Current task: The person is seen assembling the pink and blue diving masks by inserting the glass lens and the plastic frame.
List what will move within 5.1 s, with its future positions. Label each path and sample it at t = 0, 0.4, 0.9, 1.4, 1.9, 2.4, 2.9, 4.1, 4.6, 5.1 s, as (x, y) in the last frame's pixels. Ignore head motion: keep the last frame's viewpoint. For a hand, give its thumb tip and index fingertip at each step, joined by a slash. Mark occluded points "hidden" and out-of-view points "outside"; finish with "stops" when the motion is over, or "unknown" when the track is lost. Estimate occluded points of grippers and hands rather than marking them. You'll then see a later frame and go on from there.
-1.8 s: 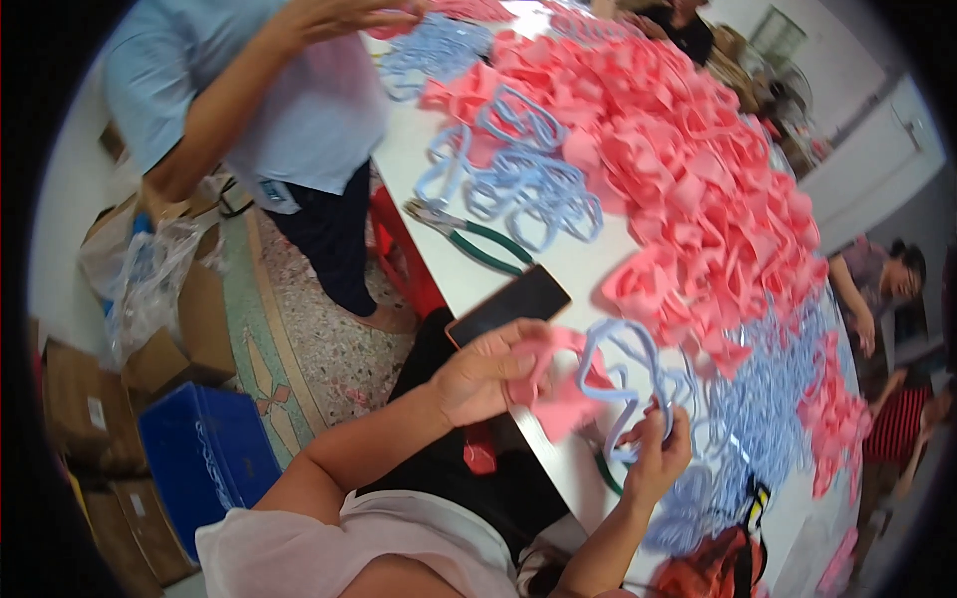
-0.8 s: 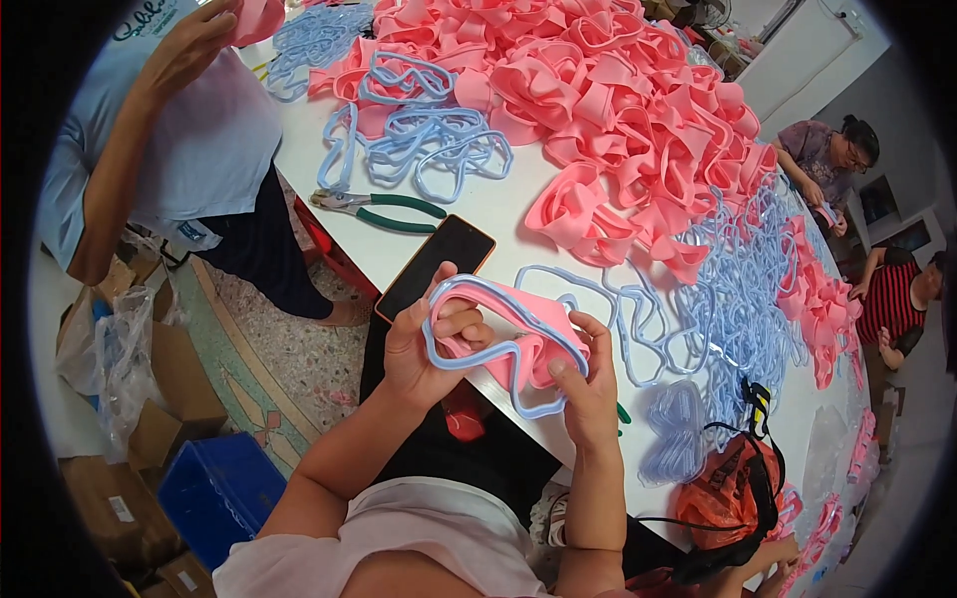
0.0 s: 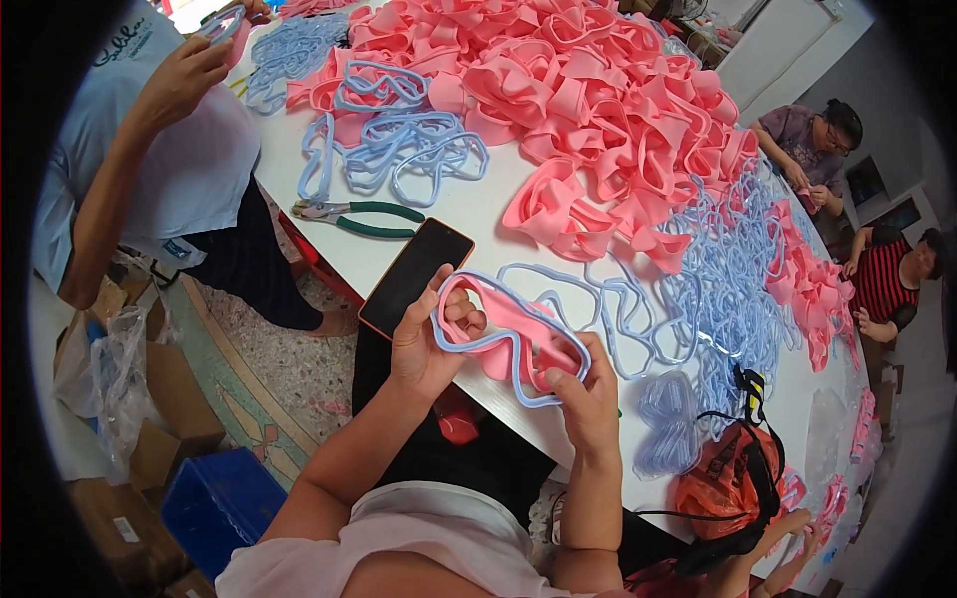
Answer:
pink silicone mask skirt: (511, 332) (528, 331) (524, 333) (524, 345) (526, 334) (526, 329) (538, 339) (532, 347) (513, 335) (512, 356)
thick blue plastic mask frame: (510, 335) (528, 328) (524, 332) (524, 345) (526, 334) (526, 324) (538, 336) (532, 342) (513, 335) (513, 348)
left hand: (430, 292)/(446, 266) (451, 309)/(467, 276) (468, 304)/(468, 285) (477, 304)/(482, 291) (457, 284)/(463, 271) (465, 287)/(468, 273) (474, 296)/(479, 282) (465, 290)/(471, 276) (449, 298)/(457, 284) (474, 311)/(480, 296)
right hand: (545, 373)/(555, 335) (588, 340)/(588, 326) (581, 352)/(584, 325) (571, 348)/(580, 329) (543, 418)/(536, 326) (494, 383)/(514, 322) (505, 381)/(526, 311) (518, 414)/(518, 324) (580, 337)/(583, 307) (541, 336)/(537, 307)

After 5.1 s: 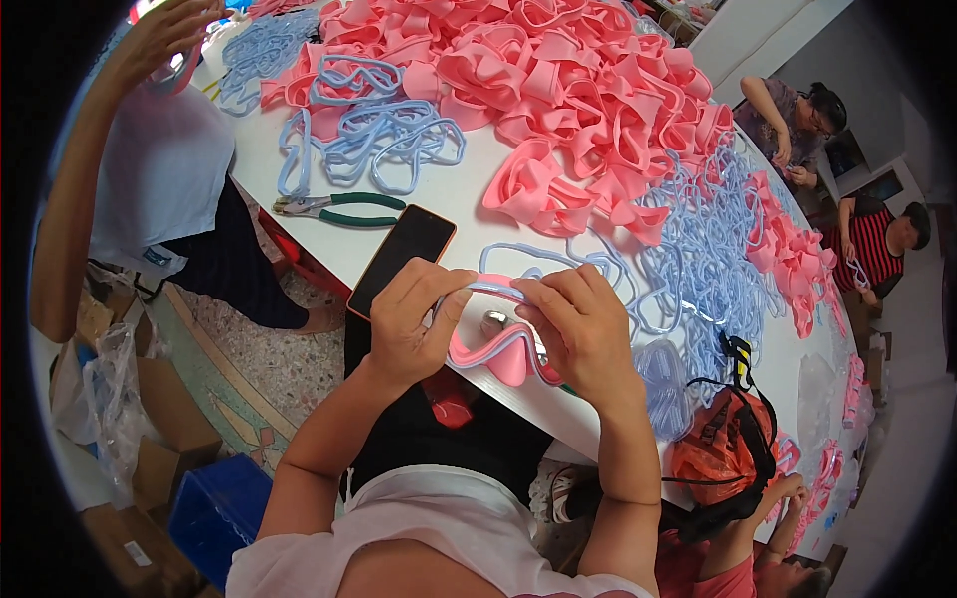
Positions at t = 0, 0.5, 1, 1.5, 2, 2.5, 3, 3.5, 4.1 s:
pink silicone mask skirt: (501, 332) (519, 324) (524, 318) (533, 297) (503, 286) (523, 316) (526, 324) (523, 331) (531, 323)
thick blue plastic mask frame: (501, 324) (519, 319) (524, 312) (533, 291) (504, 281) (524, 310) (523, 324) (520, 331) (532, 320)
clear glass mask lens: hidden hidden hidden hidden (661, 374) (628, 337) (516, 328) (510, 333) (535, 311)
left hand: (461, 291)/(466, 276) (487, 330)/(487, 267) (510, 367)/(476, 298) (524, 328)/(479, 278) (488, 317)/(437, 260) (517, 354)/(469, 285) (532, 374)/(487, 304) (525, 380)/(492, 334) (491, 352)/(477, 277)
right hand: (527, 311)/(521, 283) (553, 312)/(547, 281) (580, 316)/(582, 270) (509, 382)/(505, 345) (669, 395)/(686, 388) (642, 351)/(640, 317) (560, 356)/(542, 308) (555, 357)/(540, 316) (555, 333)/(563, 311)

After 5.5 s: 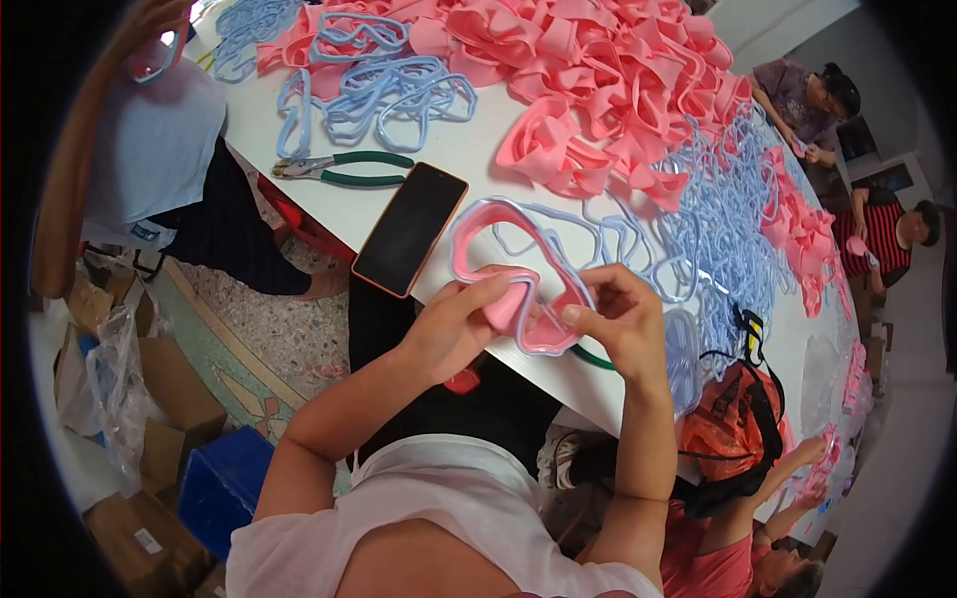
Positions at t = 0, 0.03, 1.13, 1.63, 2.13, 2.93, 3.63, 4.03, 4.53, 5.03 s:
pink silicone mask skirt: (516, 283) (520, 280) (540, 284) (525, 314) (514, 303) (469, 287) (429, 280) (421, 279) (428, 269) (461, 278)
thick blue plastic mask frame: (519, 278) (523, 275) (543, 279) (527, 310) (516, 297) (470, 279) (430, 271) (421, 270) (428, 261) (455, 275)
clear glass mask lens: (523, 269) (528, 266) (544, 266) (527, 298) (517, 287) (472, 271) (434, 264) (425, 263) (433, 253) (456, 270)
thin blue plastic retaining frame: hidden hidden hidden hidden hidden hidden (628, 244) (628, 249) (615, 235) (523, 268)
left hand: (490, 273)/(512, 269) (483, 271)/(507, 262) (492, 285)/(495, 215) (478, 356)/(512, 300) (479, 326)/(491, 273) (443, 314)/(428, 263) (405, 307)/(387, 259) (401, 308)/(381, 260) (408, 298)/(387, 250) (452, 311)/(426, 267)
right hand: (557, 314)/(568, 284) (563, 315)/(574, 284) (588, 314)/(595, 278) (581, 329)/(575, 290) (570, 374)/(577, 349) (681, 249)/(689, 241) (643, 230)/(643, 222) (636, 235)/(638, 226) (625, 243)/(623, 217) (570, 268)/(565, 238)

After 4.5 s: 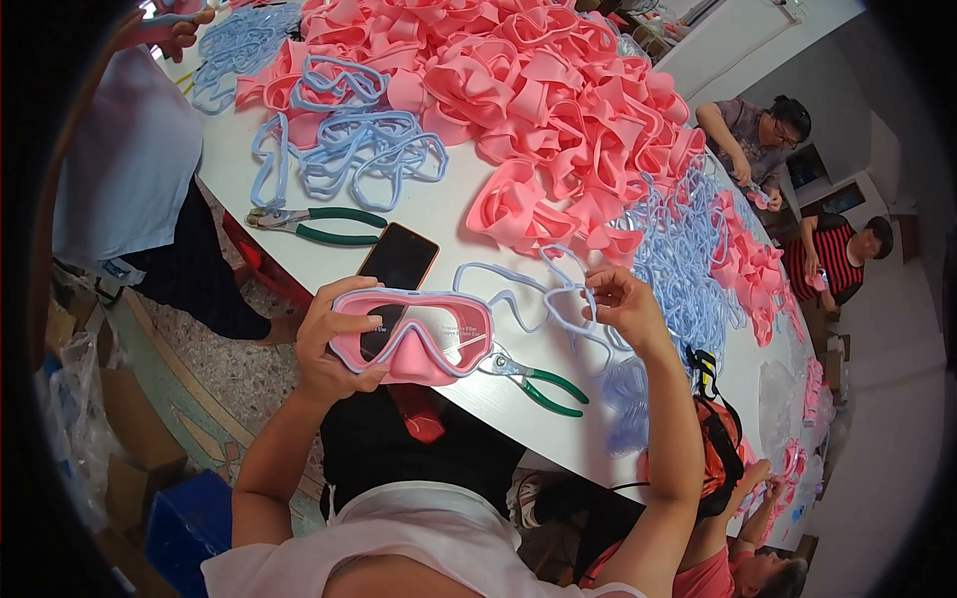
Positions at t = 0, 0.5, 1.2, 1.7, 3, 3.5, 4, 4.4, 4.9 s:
pink silicone mask skirt: (411, 338) (444, 349) (453, 377) (466, 386) (454, 323) (366, 252) (370, 262) (362, 282) (369, 281)
thick blue plastic mask frame: (411, 330) (438, 346) (448, 375) (466, 386) (450, 316) (366, 252) (372, 267) (364, 289) (367, 285)
clear glass mask lens: (413, 321) (432, 343) (445, 370) (464, 377) (447, 320) (368, 257) (369, 275) hidden hidden
thin blue plastic retaining frame: (577, 298) (503, 341) (468, 363) (460, 384) (449, 313) (367, 257) (373, 270) (365, 290) (368, 287)
green-handled pliers: (529, 378) (529, 378) (529, 378) (529, 378) (529, 378) (522, 377) (519, 245) (469, 255) (462, 255)
left hand: (392, 365)/(372, 320) (434, 377)/(412, 339) (450, 411)/(423, 338) (461, 426)/(438, 370) (439, 311)/(440, 288) (338, 254)/(334, 232) (348, 277)/(341, 249) (357, 297)/(351, 267) (366, 292)/(359, 266)
right hand: (586, 304)/(585, 281) (546, 341)/(542, 315) (512, 341)/(511, 323) (499, 360)/(501, 339) (471, 314)/(479, 278) (540, 416)/(544, 372) (569, 261)/(555, 221) (524, 223)/(525, 206) (522, 229)/(522, 215)

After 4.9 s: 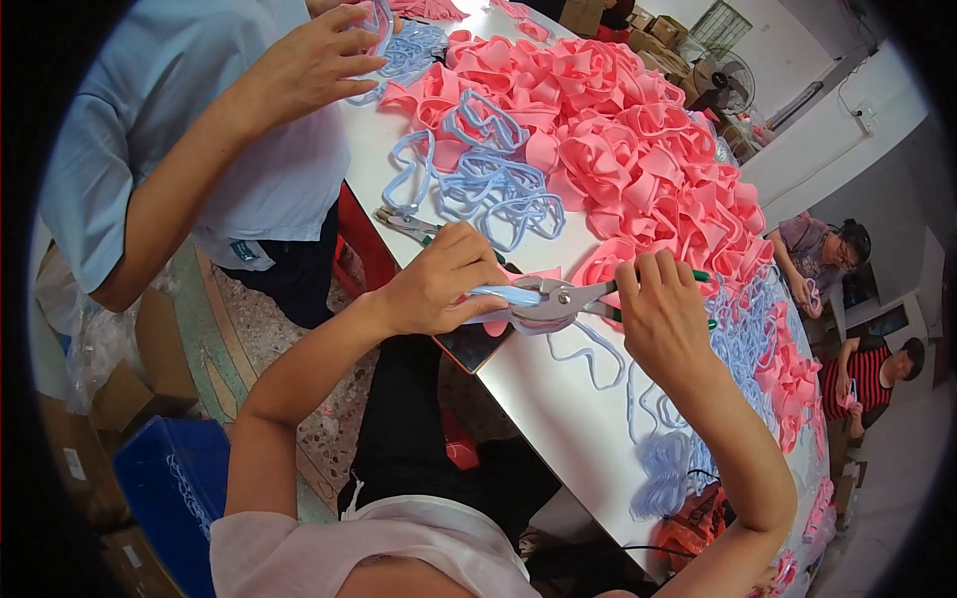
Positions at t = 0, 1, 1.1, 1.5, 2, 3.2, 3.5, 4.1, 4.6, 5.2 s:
pink silicone mask skirt: (505, 299) (532, 305) (533, 302) (549, 300) (559, 297) (563, 301) (550, 305) (565, 325) (534, 351) (535, 350)
thick blue plastic mask frame: (502, 302) (529, 298) (537, 295) (554, 294) (559, 289) (563, 295) (550, 305) (564, 333) (533, 355) (535, 353)
clear glass mask lens: hidden (533, 292) (541, 294) (555, 291) (557, 281) (570, 290) (557, 305) (548, 327) (542, 344) (547, 343)
thin blue plastic retaining frame: (502, 303) (529, 298) (537, 295) (554, 294) (559, 289) (563, 295) (550, 305) (564, 333) (533, 355) (535, 353)
green-handled pliers: (589, 300) (582, 393) stops
left hand: (497, 308)/(502, 284) (519, 280)/(519, 262) (542, 279)/(544, 257) (559, 265)/(558, 251) (514, 250)/(521, 238) (546, 263)/(543, 238) (546, 288)/(549, 262) (560, 326)/(574, 307) (564, 302)/(560, 293) (565, 321)/(566, 294)
right hand: (633, 293)/(636, 282) (566, 279)/(564, 264) (559, 277)/(558, 263) (572, 268)/(572, 255) (601, 289)/(605, 275) (597, 269)/(600, 269) (601, 290)/(617, 270) (584, 331)/(591, 312) (581, 308)/(589, 294) (585, 333)/(594, 311)

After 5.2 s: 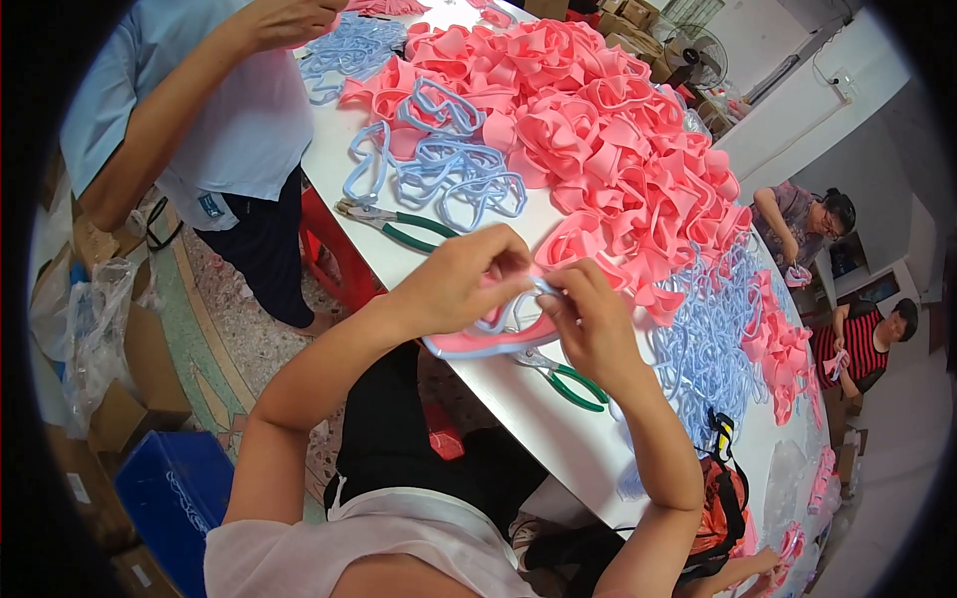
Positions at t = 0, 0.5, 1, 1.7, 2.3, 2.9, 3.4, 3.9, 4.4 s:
pink silicone mask skirt: (490, 326) (526, 296) (539, 332) (526, 319) (536, 331) (524, 347) (532, 347) (516, 312) (531, 318)
thick blue plastic mask frame: (490, 329) (523, 308) (533, 345) (523, 325) (527, 338) (518, 348) (521, 347) (506, 331) (518, 338)
clear glass mask lens: (502, 318) (516, 316) (519, 349) (510, 320) (521, 338) (520, 358) (525, 343) (501, 329) hidden
thin blue plastic retaining frame: (490, 329) (523, 311) (530, 346) (520, 325) (526, 338) (518, 348) (521, 347) (506, 332) (518, 339)
left hand: (519, 293)/(518, 266) (475, 303)/(474, 273) (502, 334)/(512, 306) (500, 303)/(507, 275) (518, 325)/(524, 300) (517, 339)/(526, 325) (515, 300)/(518, 292) (484, 322)/(475, 303) (513, 341)/(530, 318)
right hand: (542, 306)/(550, 282) (586, 308)/(592, 291) (559, 353)/(565, 338) (548, 312)/(556, 286) (549, 327)/(550, 306) (536, 344)/(536, 321) (536, 312)/(543, 291) (528, 354)/(546, 327) (545, 350)/(553, 327)

